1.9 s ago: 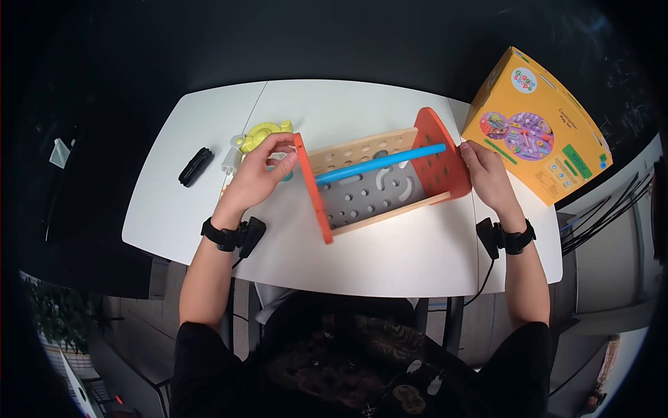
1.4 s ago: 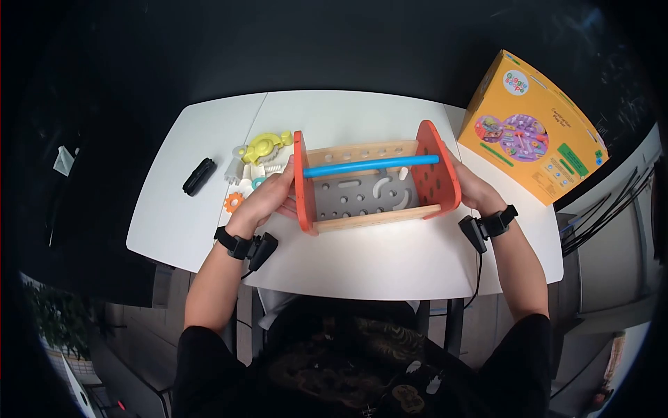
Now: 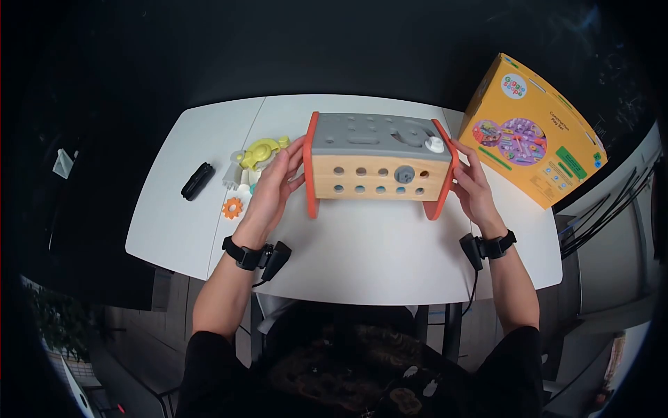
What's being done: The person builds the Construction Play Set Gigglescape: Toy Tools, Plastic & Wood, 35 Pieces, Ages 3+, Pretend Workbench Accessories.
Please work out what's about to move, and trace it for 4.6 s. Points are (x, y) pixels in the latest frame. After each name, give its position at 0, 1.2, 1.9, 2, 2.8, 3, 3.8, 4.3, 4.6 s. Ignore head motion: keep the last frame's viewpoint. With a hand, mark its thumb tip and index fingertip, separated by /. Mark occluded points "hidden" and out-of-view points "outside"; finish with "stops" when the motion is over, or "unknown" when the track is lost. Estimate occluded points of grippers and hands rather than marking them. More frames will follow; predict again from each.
orange toy gear: (232, 208) hidden hidden hidden (225, 211) (228, 210) (240, 199) (331, 223) (355, 220)
white toy bolt: (244, 181) hidden hidden hidden (218, 191) (219, 192) (253, 198) (340, 209) (362, 208)
left hand: (280, 142)/(305, 135) (267, 192)/(266, 184) (235, 190)/(238, 189) (233, 193)/(236, 190) (211, 186)/(210, 185) (210, 188)/(210, 187) (247, 196)/(238, 182) (329, 226)/(324, 209) (352, 218)/(352, 184)
right hand: (456, 161)/(450, 138) (446, 188)/(449, 157) (352, 229)/(345, 214) (327, 240)/(323, 227) (236, 220)/(240, 206) (238, 214)/(240, 202) (261, 205)/(268, 185) (339, 229)/(349, 209) (362, 225)/(368, 206)

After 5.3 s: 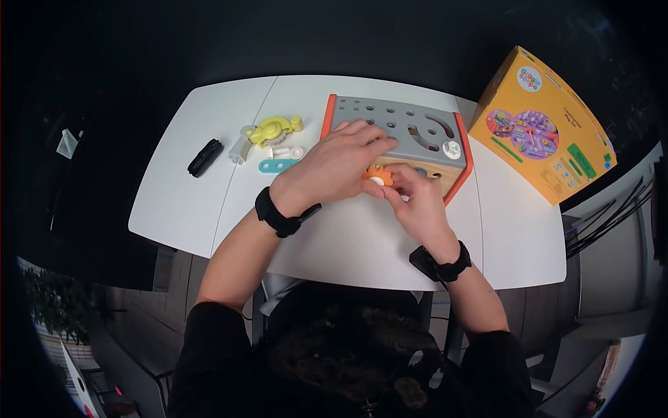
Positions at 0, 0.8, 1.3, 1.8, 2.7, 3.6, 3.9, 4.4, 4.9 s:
wooden toy toolbox with red ends: (401, 144) (397, 143) (391, 149) (391, 148) (390, 157) (395, 160) (401, 167) stops
orange toy gear: (379, 176) (368, 167) (369, 174) (369, 174) (369, 174) (392, 188) (418, 189) stops
white toy bolt: (377, 181) (376, 178) (375, 176) (375, 176) (375, 176) (402, 196) (431, 194) stops
yellow-green toy circular saw: (269, 132) (269, 132) (272, 131) (267, 129) (349, 87) (370, 104) (413, 114) stops
white toy bolt: (279, 153) (279, 153) (279, 153) (279, 153) (279, 153) (279, 153) (280, 151) (310, 156) (333, 154)
left hand: (379, 193)/(394, 141) (372, 168)/(381, 139) (254, 133)/(253, 115) (240, 134)/(242, 123) (337, 96)/(336, 61) (309, 106)/(307, 89) (273, 155)/(275, 143) (303, 167)/(302, 153) (337, 166)/(337, 146)
right hand: (383, 186)/(386, 169) (432, 154)/(437, 143) (445, 140)/(440, 128) (446, 140)/(440, 127) (447, 142)/(436, 128) (453, 140)/(441, 126) (467, 136)/(451, 118) stops

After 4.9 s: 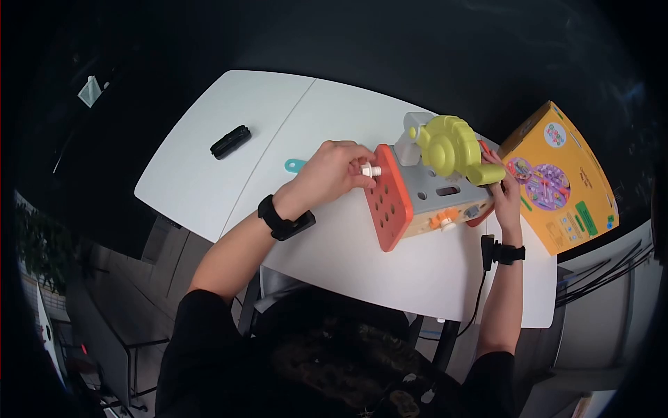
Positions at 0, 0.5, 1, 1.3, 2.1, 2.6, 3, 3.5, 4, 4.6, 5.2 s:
orange toy gear: (443, 218) (439, 222) (431, 174) (414, 152) stops
white toy bolt: (447, 224) (443, 229) (435, 173) (417, 145) stops
yellow-green toy circular saw: (447, 146) (441, 146) (395, 86) (382, 107) (383, 117) stops
white toy bolt: (371, 170) (376, 169) hidden hidden (367, 183) stops
white toy nut: (326, 159) (326, 159) (326, 159) (326, 159) (326, 158) (364, 147) (393, 195) (390, 194) (379, 185) (374, 184) (374, 183)
left hand: (371, 182)/(374, 163) (376, 243)/(385, 166) (371, 208)/(366, 137) (362, 159)/(360, 150) (325, 161)/(324, 148) (354, 157)/(368, 133) (383, 203)/(402, 183) (346, 170)/(350, 160) (348, 178)/(351, 172) stops
right hand: (491, 178)/(483, 159) (478, 214)/(476, 197) (491, 190)/(483, 183) (491, 187)/(481, 187) (467, 205)/(469, 195) (412, 201)/(412, 180) (400, 195)/(394, 178) (394, 197)/(395, 189) (384, 188)/(385, 178) (383, 190)/(380, 180) (381, 187)/(380, 181)

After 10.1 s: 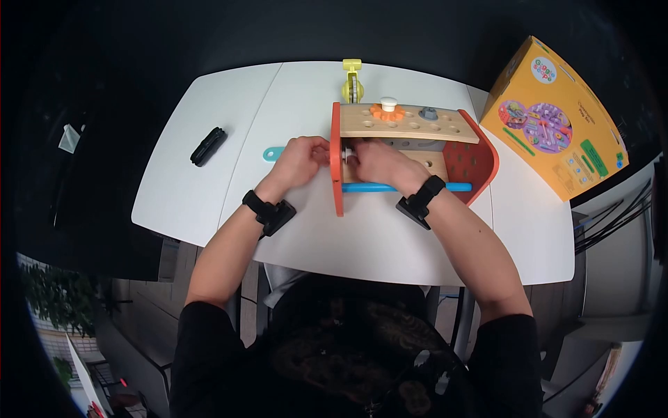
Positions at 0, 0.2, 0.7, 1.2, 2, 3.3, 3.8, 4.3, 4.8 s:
wooden toy toolbox with red ends: (405, 152) (405, 152) (405, 152) (405, 152) (405, 152) (405, 152) (402, 134) (403, 130) (401, 138)
orange toy gear: (387, 112) (387, 112) (387, 112) (387, 112) (387, 112) (387, 112) (385, 101) (386, 131) (385, 161)
white toy bolt: (388, 103) (388, 103) (388, 103) (388, 103) (388, 103) (388, 103) (387, 93) (388, 136) (387, 168)
yellow-green toy circular saw: (353, 84) (353, 84) (353, 84) (353, 84) (353, 84) (353, 84) (353, 55) (352, 39) (356, 69)
white toy bolt: (341, 155) (342, 154) (341, 154) (342, 154) (342, 153) (343, 154) (337, 139) (331, 123) (325, 108)
left hand: (323, 151)/(329, 149) (324, 151)/(330, 149) (324, 152)/(330, 149) (323, 151)/(330, 149) (322, 151)/(331, 148) (322, 107)/(328, 128) (336, 101)/(338, 108) (334, 143)/(327, 93) (337, 171)/(330, 112)
right hand: (356, 157)/(353, 149) (355, 157)/(350, 147) (355, 155)/(354, 148) (357, 158)/(354, 147) (354, 152)/(346, 143) (496, 113)/(499, 103) (476, 116)/(458, 119) (463, 163)/(478, 109) (454, 185)/(476, 115)

